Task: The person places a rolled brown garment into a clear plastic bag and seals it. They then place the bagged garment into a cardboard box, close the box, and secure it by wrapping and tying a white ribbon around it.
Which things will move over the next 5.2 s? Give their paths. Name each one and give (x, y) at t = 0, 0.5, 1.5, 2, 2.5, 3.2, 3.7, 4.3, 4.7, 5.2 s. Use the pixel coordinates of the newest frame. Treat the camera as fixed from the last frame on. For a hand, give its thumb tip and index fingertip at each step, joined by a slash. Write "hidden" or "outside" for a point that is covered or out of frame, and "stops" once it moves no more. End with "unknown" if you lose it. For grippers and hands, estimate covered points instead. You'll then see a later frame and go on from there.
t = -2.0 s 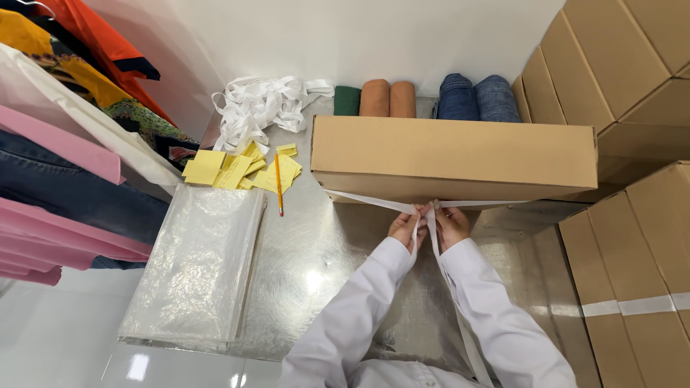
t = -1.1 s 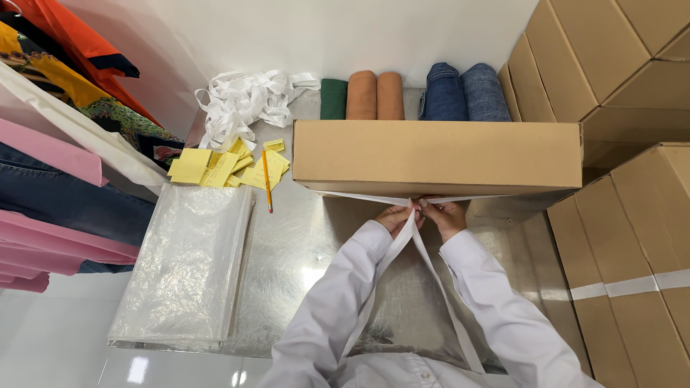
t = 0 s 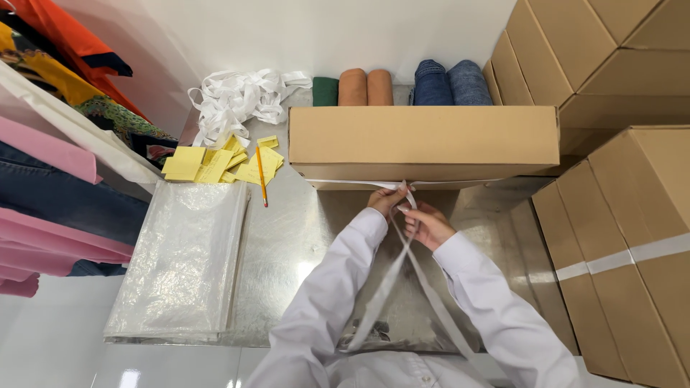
brown cardboard box: (420, 147) (420, 147) (420, 147) (420, 147) (420, 147) (420, 147) (420, 147) (420, 147) (420, 147) (441, 152)
long white ribbon: (406, 193) (408, 192) (400, 190) (409, 190) (408, 195) (409, 193) (404, 188) (415, 188) (423, 189) (425, 177)
left hand: (410, 182)/(410, 188) (408, 182)/(405, 190) (407, 186)/(405, 191) (409, 184)/(402, 196) (408, 191)/(397, 202) (412, 208)/(402, 188) (396, 192)/(403, 181) (410, 182)/(414, 185) (415, 181)/(429, 180) (438, 144)/(443, 140)
right hand: (403, 210)/(405, 205) (530, 233)/(534, 216) (400, 198)/(407, 185) (413, 189)/(419, 196) (415, 191)/(421, 197) (418, 187)/(423, 192) (411, 186)/(413, 193) (410, 183)/(410, 187) (408, 190)/(409, 190) (408, 187)/(403, 187)

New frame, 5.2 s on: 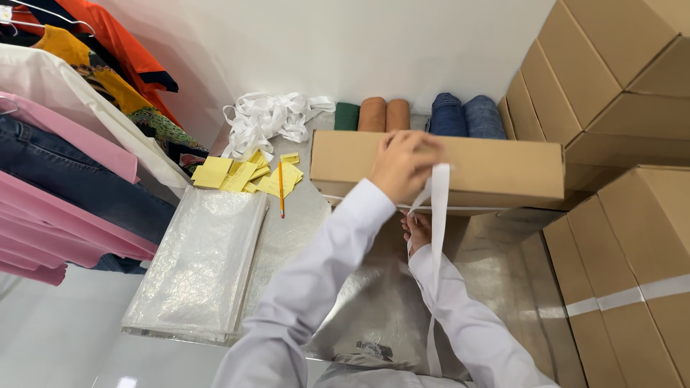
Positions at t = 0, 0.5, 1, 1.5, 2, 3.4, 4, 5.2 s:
brown cardboard box: (434, 175) (431, 152) (428, 154) (427, 159) (429, 159) (429, 161) (415, 149) (405, 162)
long white ribbon: (425, 200) (426, 188) (424, 183) (421, 189) (425, 190) (425, 194) (418, 184) (372, 210)
left hand: (434, 169)/(438, 165) (436, 121)/(440, 121) (425, 116)/(432, 109) (423, 124)/(420, 118) (431, 124)/(431, 121) (451, 154)/(441, 116) (425, 156)/(420, 100) (327, 201)/(320, 129)
right hand: (409, 210)/(406, 210) (409, 210)/(405, 206) (412, 213)/(408, 222) (414, 217)/(410, 216) (417, 216)/(412, 216) (416, 219)/(414, 218) (415, 219)/(411, 214) (453, 208)/(439, 202)

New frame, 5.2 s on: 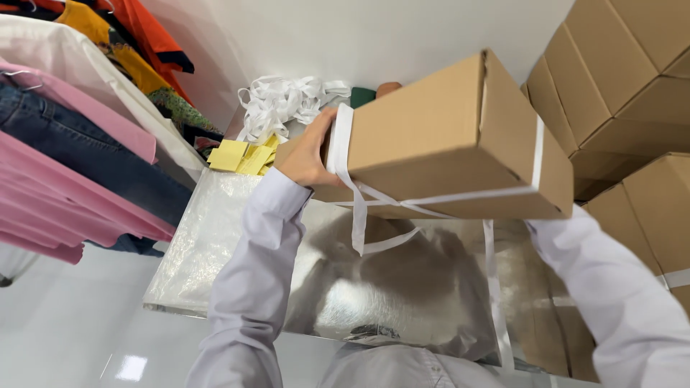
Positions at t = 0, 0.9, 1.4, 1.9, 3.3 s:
brown cardboard box: (437, 151) (414, 247) (419, 230) (414, 235) (409, 229)
long white ribbon: (394, 200) (362, 223) (422, 200) (415, 216) (409, 228)
left hand: (356, 189)/(351, 115) (364, 266)/(367, 196) (387, 276)/(393, 247) (387, 282)/(391, 279) (406, 224)/(392, 207)
right hand: (473, 201)/(458, 195) (461, 156)/(465, 151) (444, 142)/(451, 142) (431, 131)/(433, 131) (417, 209)/(419, 207)

